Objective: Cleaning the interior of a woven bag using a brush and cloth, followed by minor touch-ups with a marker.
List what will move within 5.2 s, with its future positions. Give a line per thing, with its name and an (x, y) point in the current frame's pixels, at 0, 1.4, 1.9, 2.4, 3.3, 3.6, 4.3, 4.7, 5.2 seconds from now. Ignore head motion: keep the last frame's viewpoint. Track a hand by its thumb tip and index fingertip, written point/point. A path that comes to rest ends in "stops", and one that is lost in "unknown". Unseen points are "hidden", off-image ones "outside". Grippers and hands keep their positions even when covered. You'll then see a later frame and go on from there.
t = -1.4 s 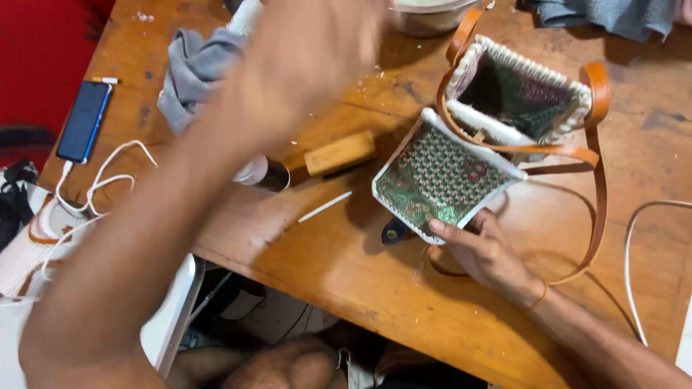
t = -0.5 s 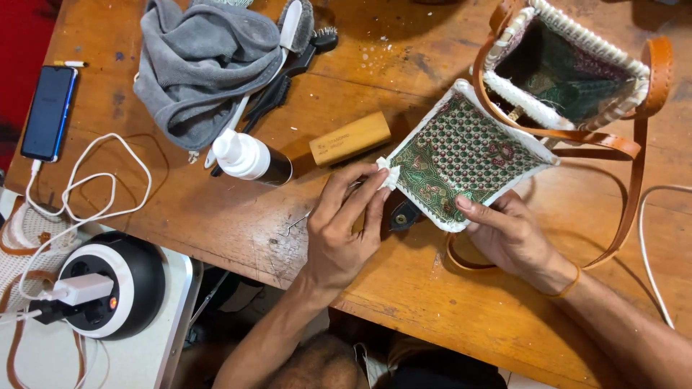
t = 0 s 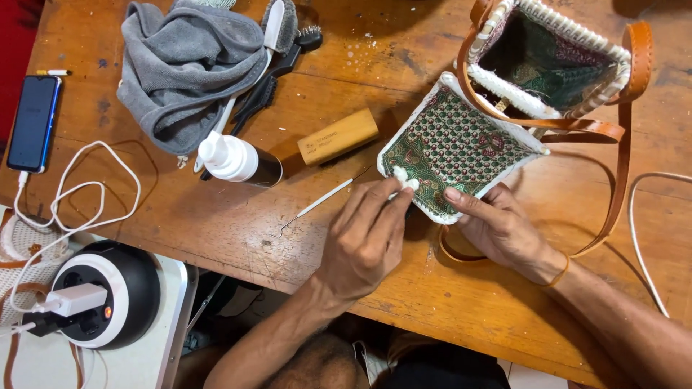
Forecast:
white woven bag with patterned lining and leather strap: (506, 108) (502, 110) (501, 104) (507, 105) (513, 108) (524, 109) (521, 112) (503, 110) (494, 109)
crumpled white tissue wad: (405, 180) (441, 215) (405, 205) (419, 208) (410, 207) (398, 217) (389, 212) (401, 208) (436, 194)
left hand: (399, 206)/(413, 196) (423, 236)/(436, 227) (404, 215)/(408, 210) (420, 222)/(423, 218) (405, 219)/(406, 220) (397, 222)/(399, 224) (392, 221)/(396, 220) (406, 220)/(406, 218) (431, 211)/(433, 207)
right hand: (456, 195)/(445, 187) (450, 189)/(438, 179) (463, 188)/(451, 173) (464, 177)/(450, 162) (468, 182)/(450, 167) (472, 178)/(449, 158) (471, 178)/(446, 163) (461, 183)/(469, 195) (460, 185)/(455, 179)

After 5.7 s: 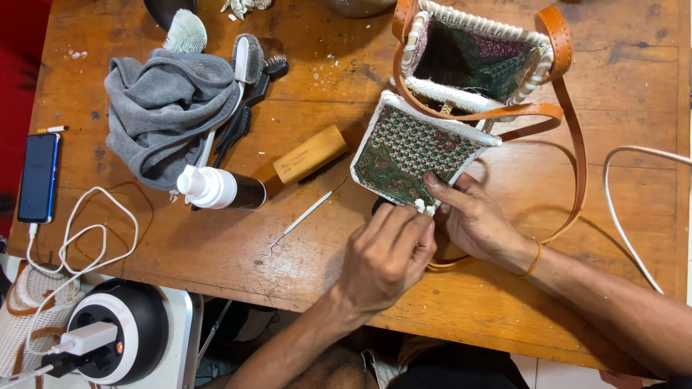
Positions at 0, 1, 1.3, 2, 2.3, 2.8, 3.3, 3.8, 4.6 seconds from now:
crumpled white tissue wad: (424, 207) (316, 234) (315, 232) (311, 229) stops
thin metal pick tool: (308, 212) (308, 212) (314, 211) (345, 230) (347, 233) (349, 237) (350, 233) (347, 234) (307, 214)
left hand: (424, 225)/(425, 220) (333, 209)/(332, 205) (324, 205)/(329, 197) (350, 227)/(364, 219) (359, 231)/(378, 222) (359, 233)/(382, 224) (359, 231)/(382, 220) (358, 234)/(379, 224) (315, 213)/(329, 198)
right hand: (425, 177)/(419, 171) (438, 172)/(423, 168) (443, 177)/(428, 171) (417, 200)/(410, 178) (423, 198)/(413, 175) (425, 196)/(411, 177) (423, 197)/(411, 178) (422, 199)/(409, 180) (437, 209)/(418, 186)

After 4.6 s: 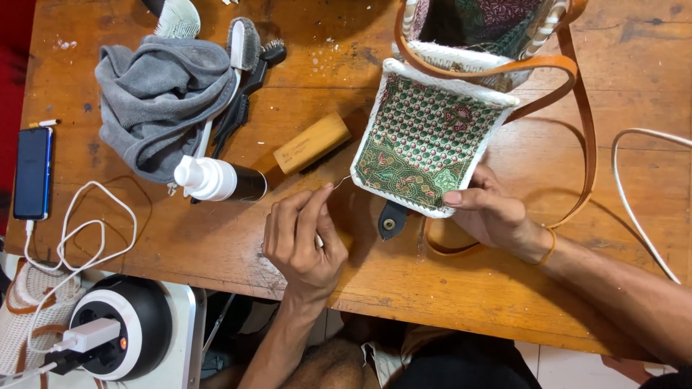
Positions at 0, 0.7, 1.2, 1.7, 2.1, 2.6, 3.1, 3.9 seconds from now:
thin metal pick tool: (309, 205) (295, 200) stops
wooden block brush: (311, 143) (311, 143) (316, 139) (353, 226) (388, 244) (398, 237) (389, 230) (309, 205)
left hand: (318, 204)/(332, 188) (319, 205)/(333, 184) (333, 157)/(321, 119) (369, 237)/(338, 194) (403, 251)/(379, 222) (408, 241)/(388, 217) (410, 242)/(387, 212) (322, 212)/(288, 174)
right hand: (445, 197)/(425, 174) (431, 221)/(417, 193) (447, 197)/(429, 176) (442, 193)/(419, 175) (438, 190)/(411, 174) (437, 187)/(417, 184) (437, 188)/(442, 190) (438, 192)/(421, 179)

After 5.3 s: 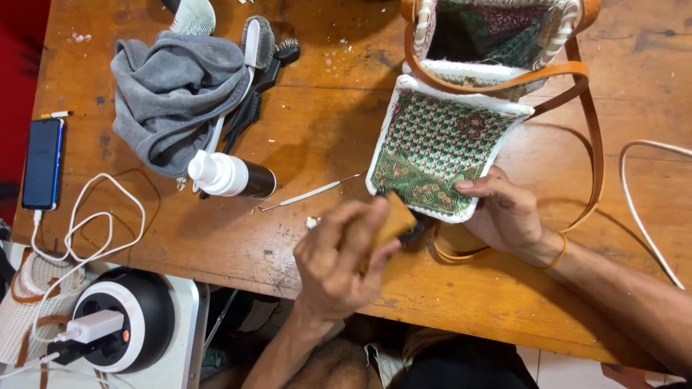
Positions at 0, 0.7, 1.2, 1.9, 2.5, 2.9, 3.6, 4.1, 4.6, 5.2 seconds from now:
white woven bag with patterned lining and leather strap: (469, 90) (470, 96) (465, 90) (463, 96) (458, 99) (465, 107) (460, 101) (459, 109) (464, 105) (469, 92)
crumpled white tissue wad: (313, 223) (313, 223) (313, 223) (313, 223) (313, 223) (313, 223) (313, 223) (313, 223) (313, 223) (328, 234)
wooden block brush: (382, 225) (344, 217) (400, 212) (430, 214) (438, 214) (360, 174) (321, 140) (313, 143) stops
left hand: (383, 230)/(362, 199) (360, 232)/(330, 192) (422, 228)/(398, 192) (433, 225)/(410, 183) (432, 223)/(424, 188) (375, 186)/(352, 159) (327, 156)/(314, 119) (398, 224)/(399, 199) (400, 231)/(405, 208) (336, 240)/(332, 214)
right hand: (465, 190)/(482, 210) (445, 205)/(454, 189) (450, 194)/(434, 185) (455, 188)/(470, 203) (458, 177)/(442, 189) (457, 176)/(444, 173) (468, 175)/(438, 172) (435, 214)/(425, 189) (430, 205)/(418, 173) (452, 192)/(443, 186)

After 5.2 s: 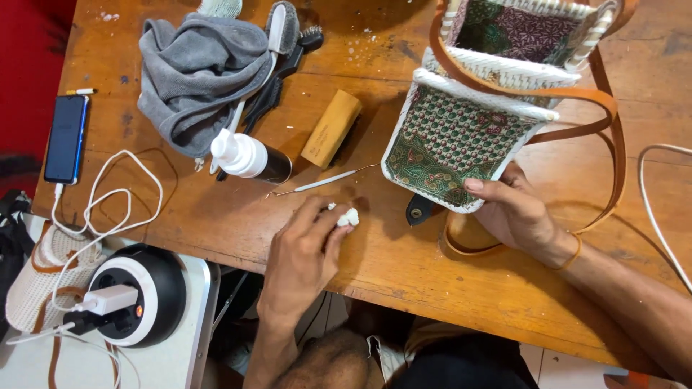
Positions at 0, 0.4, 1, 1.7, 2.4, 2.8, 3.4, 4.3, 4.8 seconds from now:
white woven bag with patterned lining and leather strap: (492, 84) (485, 97) (473, 105) (468, 111) (457, 113) (458, 119) (453, 120) (460, 109) (469, 112)
crumpled white tissue wad: (345, 217) (388, 179) (407, 175) (412, 182) (395, 174) (414, 184) (412, 187) (362, 210) (363, 215)
left hand: (349, 227)/(347, 201) (394, 185)/(383, 171) (409, 187)/(409, 172) (408, 191)/(414, 183) (402, 185)/(400, 173) (414, 192)/(414, 174) (429, 202)/(432, 190) (380, 205)/(384, 198) (377, 204)/(370, 192)
right hand: (468, 185)/(460, 178) (464, 183)/(449, 160) (461, 187)/(456, 180) (458, 185)/(456, 176) (458, 187)/(454, 179) (458, 186)/(463, 183) (461, 187)/(461, 182) (471, 188)/(461, 183) (478, 186)/(457, 176)

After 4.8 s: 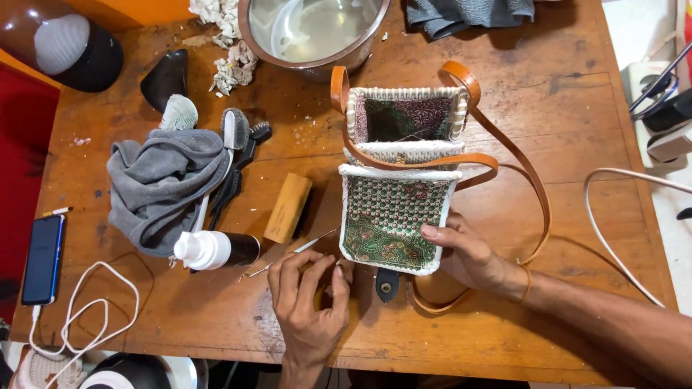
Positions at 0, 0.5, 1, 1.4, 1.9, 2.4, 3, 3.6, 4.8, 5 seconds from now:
white woven bag with patterned lining and leather strap: (402, 171) (397, 171) (396, 172) (399, 174) (413, 167) (412, 174) (411, 155) (409, 145) (415, 152) (422, 150)
thin metal pick tool: (294, 252) (294, 252) (294, 252) (294, 252) (294, 252) (294, 252) (294, 252) (294, 252) (347, 270) (342, 272)
left hand: (337, 269)/(329, 259) (332, 278)/(334, 265) (347, 276)/(339, 262) (367, 266)/(357, 247) (395, 149)/(391, 134) (308, 38)/(308, 47) (333, 196)/(335, 185) (359, 263)/(369, 259) (338, 272)/(359, 257) (331, 276)/(354, 260)
right hand: (426, 233)/(407, 226) (422, 230)/(413, 241) (422, 223)/(411, 235) (422, 223)/(421, 241) (431, 215)/(419, 216) (431, 221)/(426, 226) (428, 216)/(407, 194) (437, 227)/(419, 211) (415, 245)/(396, 220) (425, 245)/(404, 212)

